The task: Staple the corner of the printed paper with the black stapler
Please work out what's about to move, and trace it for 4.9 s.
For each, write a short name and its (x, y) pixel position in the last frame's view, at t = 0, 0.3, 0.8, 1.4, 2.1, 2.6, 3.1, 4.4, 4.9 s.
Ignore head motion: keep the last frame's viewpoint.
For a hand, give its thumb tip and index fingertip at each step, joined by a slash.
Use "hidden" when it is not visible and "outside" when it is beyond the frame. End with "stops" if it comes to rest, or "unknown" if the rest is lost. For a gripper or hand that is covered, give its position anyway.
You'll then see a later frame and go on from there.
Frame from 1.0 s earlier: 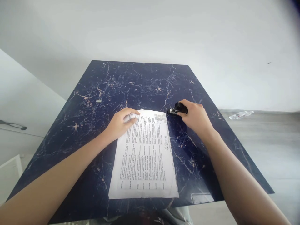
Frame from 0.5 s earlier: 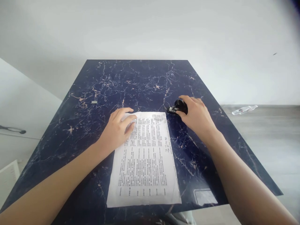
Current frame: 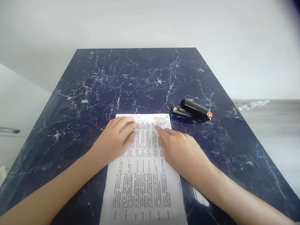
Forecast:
black stapler: (191, 111) (191, 111) (191, 111) (189, 110) (142, 119) (139, 126) (142, 123) (126, 135) (140, 127)
left hand: (133, 133)/(139, 127) (133, 133)/(140, 128) (133, 133)/(140, 128) (130, 133)/(137, 122) (135, 140)/(129, 113) (134, 143)/(129, 114) (70, 100)/(107, 101) (105, 111)/(109, 108) (84, 132)/(97, 112)
right hand: (170, 141)/(157, 128) (168, 139)/(157, 127) (167, 140)/(156, 129) (189, 116)/(192, 107) (151, 125)/(148, 118) (152, 121)/(150, 112) (155, 118)/(149, 116) (149, 148)/(145, 141) (154, 120)/(154, 118)

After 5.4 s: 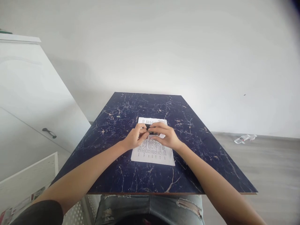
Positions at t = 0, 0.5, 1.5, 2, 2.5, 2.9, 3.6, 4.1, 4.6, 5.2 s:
black stapler: (150, 129) (149, 129) (151, 130) (151, 130) (151, 129) (151, 129) (151, 129) (151, 130) (151, 129) (161, 131)
printed paper sheets: (153, 142) (153, 142) (153, 142) (153, 142) (153, 142) (153, 142) (153, 142) (153, 142) (153, 142) (163, 142)
strip of staples: hidden hidden (125, 115) (136, 119) (140, 127) (140, 129) hidden hidden hidden hidden
left hand: (148, 135)/(147, 130) (148, 136)/(146, 132) (125, 117)/(127, 116) (137, 122)/(139, 118) (140, 129)/(139, 127) (141, 131)/(139, 131) (134, 132)/(138, 129) (142, 129)/(145, 124) (138, 125)/(141, 122) (137, 124)/(139, 121)
right hand: (153, 135)/(150, 130) (153, 134)/(149, 130) (181, 120)/(181, 117) (169, 120)/(166, 120) (155, 130)/(153, 125) (155, 132)/(152, 126) (156, 133)/(153, 126) (156, 133)/(154, 126) (153, 132)/(149, 125) (164, 135)/(164, 132)

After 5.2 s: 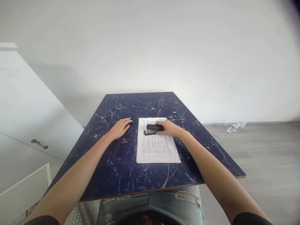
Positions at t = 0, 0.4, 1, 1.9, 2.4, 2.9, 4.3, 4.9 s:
black stapler: (154, 129) (177, 130) (177, 130) (175, 130) (133, 134) (116, 139) (116, 139) (111, 139)
printed paper sheets: (157, 140) (180, 141) (179, 142) (179, 141) (136, 147) (112, 153) (112, 153) (115, 153)
left hand: (130, 125)/(133, 122) (130, 125)/(132, 123) (130, 125)/(133, 123) (162, 167)/(155, 168) (159, 213)/(155, 216) (163, 209)/(157, 201) unknown
right hand: (157, 133)/(157, 130) (180, 134)/(178, 129) (187, 117)/(189, 122) (176, 136)/(169, 128) (132, 140)/(132, 136) (125, 129)/(122, 117) (108, 122)/(108, 118) (110, 146)/(109, 140)

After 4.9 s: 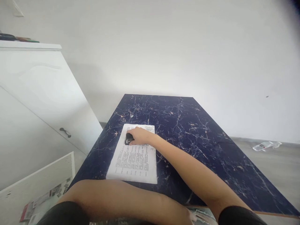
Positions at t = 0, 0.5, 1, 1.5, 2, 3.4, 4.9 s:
black stapler: (131, 138) (153, 140) (187, 130) (183, 129) (182, 130) (174, 130) (181, 129)
printed paper sheets: (135, 153) (159, 154) (159, 152) (159, 151) (161, 156) stops
right hand: (130, 145)/(129, 139) (153, 144)/(154, 140) (187, 130)/(185, 127) (183, 133)/(180, 128) (179, 132)/(176, 127) (173, 125)/(176, 132) (182, 132)/(179, 128)

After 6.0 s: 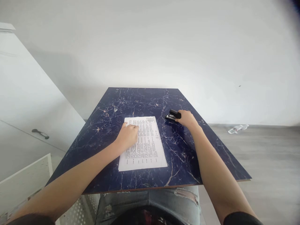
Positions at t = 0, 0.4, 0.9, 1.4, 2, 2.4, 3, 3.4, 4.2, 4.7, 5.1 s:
black stapler: (174, 116) (160, 111) (147, 123) (148, 124) (148, 124) (147, 119) (148, 114) (146, 123) (142, 123) (145, 125) (145, 125)
printed paper sheets: (142, 142) (149, 138) (153, 139) stops
left hand: (136, 132)/(139, 133) (147, 138)/(146, 127) (143, 131)/(139, 120) (127, 115)/(132, 116) (119, 114)/(127, 115) (120, 114)/(127, 115) (124, 117)/(125, 118) (127, 118)/(129, 114) (144, 132)/(137, 130) (117, 112)/(115, 110) (118, 118)/(116, 119)
right hand: (177, 120)/(177, 115) (161, 115)/(162, 112) (149, 128)/(149, 123) (155, 119)/(152, 120) (151, 121)/(150, 121) (149, 123)/(148, 116) (155, 118)/(151, 112) (148, 126)/(147, 122) (144, 133)/(139, 133) (174, 114)/(175, 115) (177, 115)/(176, 112)

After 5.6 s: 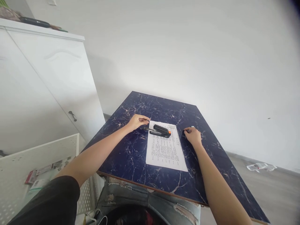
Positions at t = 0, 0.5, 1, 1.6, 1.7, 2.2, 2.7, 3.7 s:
black stapler: (160, 131) (160, 131) (160, 131) (160, 131) (160, 131) (161, 130) (159, 130) (192, 137)
printed paper sheets: (165, 146) (165, 146) (165, 146) (165, 146) (165, 146) (165, 146) (165, 146) (196, 152)
strip of staples: (149, 121) (151, 128) (151, 128) (151, 128) (151, 129) hidden hidden hidden
left hand: (150, 123)/(150, 120) (150, 131)/(151, 128) (150, 132)/(151, 128) (150, 132)/(152, 128) (149, 132)/(151, 127) (147, 129)/(151, 126) (152, 127)/(156, 125) (150, 126)/(151, 125)
right hand: (185, 131)/(184, 130) (186, 131)/(183, 131) (185, 131)/(184, 131) (185, 132)/(184, 131) (185, 131)/(184, 130) (162, 134)/(162, 127) (160, 134)/(159, 127) (198, 144)/(193, 138)

